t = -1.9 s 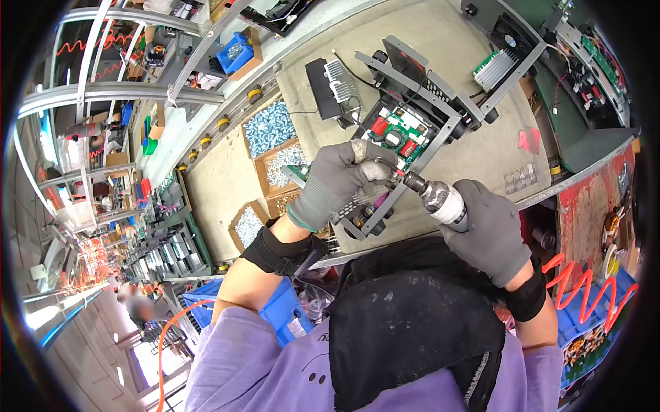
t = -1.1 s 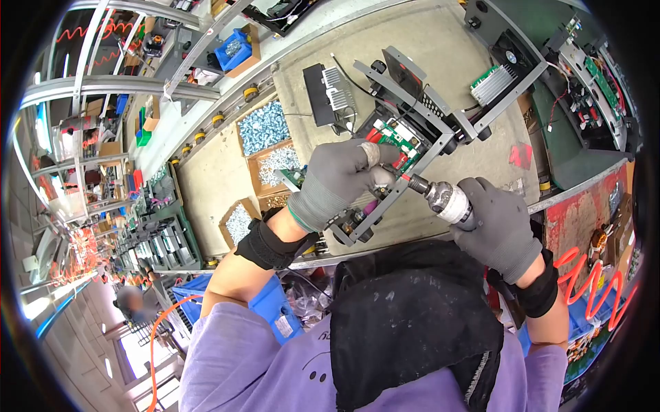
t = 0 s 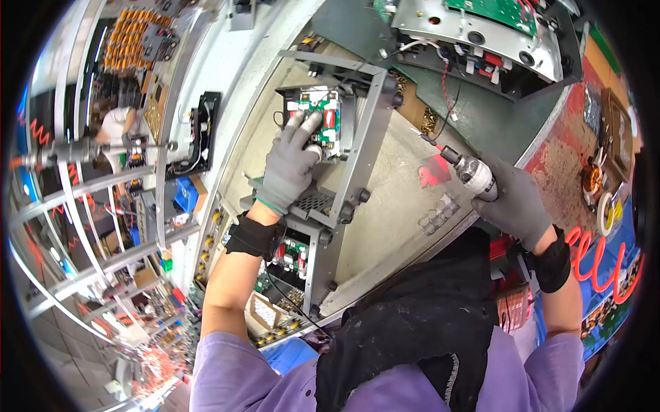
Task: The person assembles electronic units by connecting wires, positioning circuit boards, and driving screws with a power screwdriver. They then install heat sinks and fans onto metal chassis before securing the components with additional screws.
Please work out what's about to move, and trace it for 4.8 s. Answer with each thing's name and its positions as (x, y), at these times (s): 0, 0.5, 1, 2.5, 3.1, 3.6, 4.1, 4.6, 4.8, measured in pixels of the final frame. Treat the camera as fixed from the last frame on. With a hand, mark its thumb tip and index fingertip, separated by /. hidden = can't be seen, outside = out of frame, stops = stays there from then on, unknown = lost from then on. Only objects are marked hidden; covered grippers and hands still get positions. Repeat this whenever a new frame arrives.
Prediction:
pneumatic screwdriver with taped nose: (475, 176) (460, 144) (455, 135) (447, 115) (438, 110) (479, 160) (508, 183) (531, 206) (531, 206)
grey metal chassis: (304, 263) (304, 263) (304, 263) (304, 263) (304, 263) (304, 263) (292, 258) (270, 263) (228, 241)
grey metal chassis: (335, 139) (335, 139) (335, 139) (335, 139) (335, 139) (335, 139) (335, 139) (370, 116) (324, 104)
heat sink module with circuit board: (316, 122) (334, 118) (332, 119) (332, 116) (333, 116) (342, 118) (342, 118) (382, 91) (340, 85)
left hand: (314, 155)/(311, 157) (322, 147)/(326, 146) (322, 146)/(325, 145) (323, 142)/(321, 145) (326, 147)/(320, 148) (237, 259)/(219, 246) (286, 303)/(297, 295) (268, 305)/(272, 293) (238, 281)/(233, 274)
right hand: (477, 197)/(482, 173) (463, 168)/(461, 143) (459, 159)/(459, 130) (461, 127)/(453, 109) (460, 124)/(446, 101) (494, 181)/(495, 162) (523, 163)/(535, 134) (305, 47)/(310, 34) (274, 15)/(281, 7)

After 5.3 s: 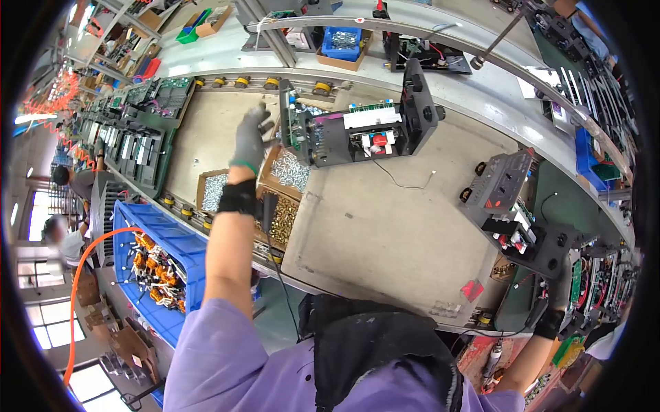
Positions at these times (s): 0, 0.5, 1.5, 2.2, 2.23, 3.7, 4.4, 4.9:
pneumatic screwdriver with taped nose: (493, 359) hidden hidden hidden hidden hidden (548, 371) (433, 232)
grey metal chassis: (361, 129) (359, 177) (377, 218) (374, 212) stops
grey metal chassis: (516, 216) (489, 250) (491, 270) stops
left hand: (257, 105)/(266, 106) (279, 211)/(270, 182) (321, 181)/(325, 163) (302, 162)/(305, 157) (300, 156)/(304, 150) (283, 115)/(289, 112) (357, 215)/(367, 208) (345, 205)/(358, 205)
right hand: (562, 257)/(557, 247) (515, 300)/(520, 295) (504, 241)/(493, 255) (335, 224)/(330, 221) (338, 228)/(333, 224) (495, 350)/(491, 349) (547, 382)/(570, 344) (390, 269)/(403, 199)

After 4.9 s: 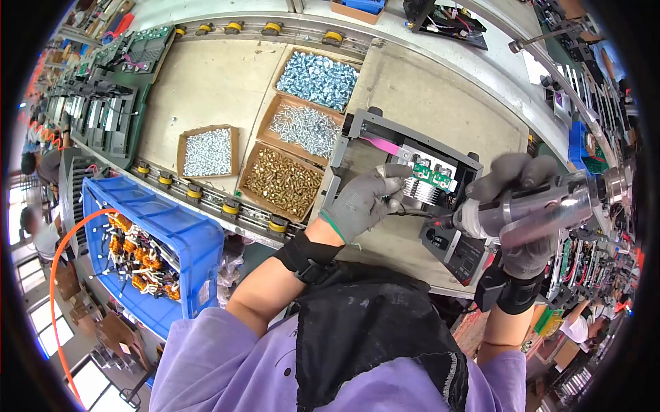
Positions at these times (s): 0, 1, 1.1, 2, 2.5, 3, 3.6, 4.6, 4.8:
pneumatic screwdriver with taped nose: (526, 211) (478, 179) (476, 177) (450, 145) (455, 147) (555, 275) (563, 276) (558, 244) (559, 242)
left hand: (398, 171)/(409, 171) (394, 165)/(405, 181) (394, 164)/(404, 182) (386, 142)/(402, 164) (390, 184)/(398, 175) (477, 216)/(484, 218) (509, 246)/(510, 236) (511, 224)/(510, 220) (515, 216)/(514, 210)
right hand: (536, 253)/(527, 181) (466, 168)/(494, 151) (466, 166)/(493, 151) (426, 139)/(453, 119) (426, 142)/(453, 119) (564, 278)/(576, 252) (563, 268)/(573, 264) (550, 228)/(561, 228) (549, 227)/(559, 226)

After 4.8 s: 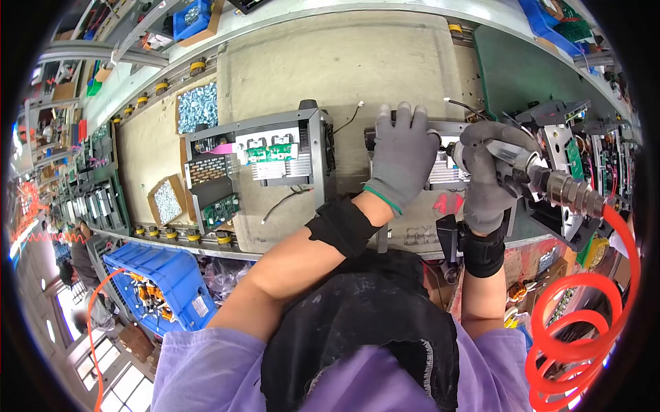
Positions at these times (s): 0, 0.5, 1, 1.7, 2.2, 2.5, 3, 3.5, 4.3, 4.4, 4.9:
pneumatic screwdriver with taped nose: (505, 162) (496, 160) (535, 276) hidden hidden hidden hidden hidden hidden hidden hidden
grey metal chassis: (260, 165) (260, 165) (260, 165) (271, 164) (269, 154) (265, 168) (273, 163) (272, 163) (264, 160) (263, 161) (251, 164)
long-shaft pneumatic socket driver: hidden hidden hidden hidden hidden hidden (349, 96) (359, 110) (336, 114) (337, 115) (310, 115)
left hand: (428, 142)/(425, 134) (426, 146)/(427, 132) (312, 221)/(308, 204) (212, 151)/(193, 126) (209, 153)/(197, 130) (211, 156)/(199, 132) (219, 153)/(200, 130) (220, 151)/(203, 134) (220, 150)/(201, 129) (219, 149)/(200, 129) (209, 150)/(188, 132)
right hand: (469, 142)/(491, 131) (457, 138)/(482, 129) (523, 259)/(537, 256) (524, 210)/(546, 190) unknown

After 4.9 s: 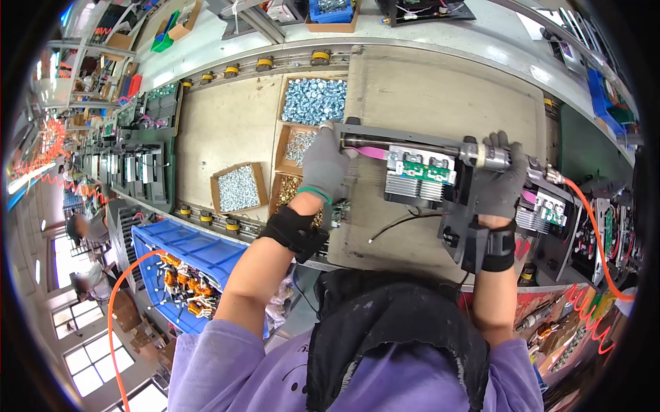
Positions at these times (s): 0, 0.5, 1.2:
grey metal chassis: (538, 227) (538, 227) (504, 212)
long-shaft pneumatic socket driver: (487, 158) (600, 224) (559, 201)
left hand: (354, 151)/(327, 123) (404, 148)/(377, 102) (476, 181)/(459, 152)
right hand: (517, 145)/(502, 135) (627, 233)/(625, 220) (583, 196)/(575, 188)

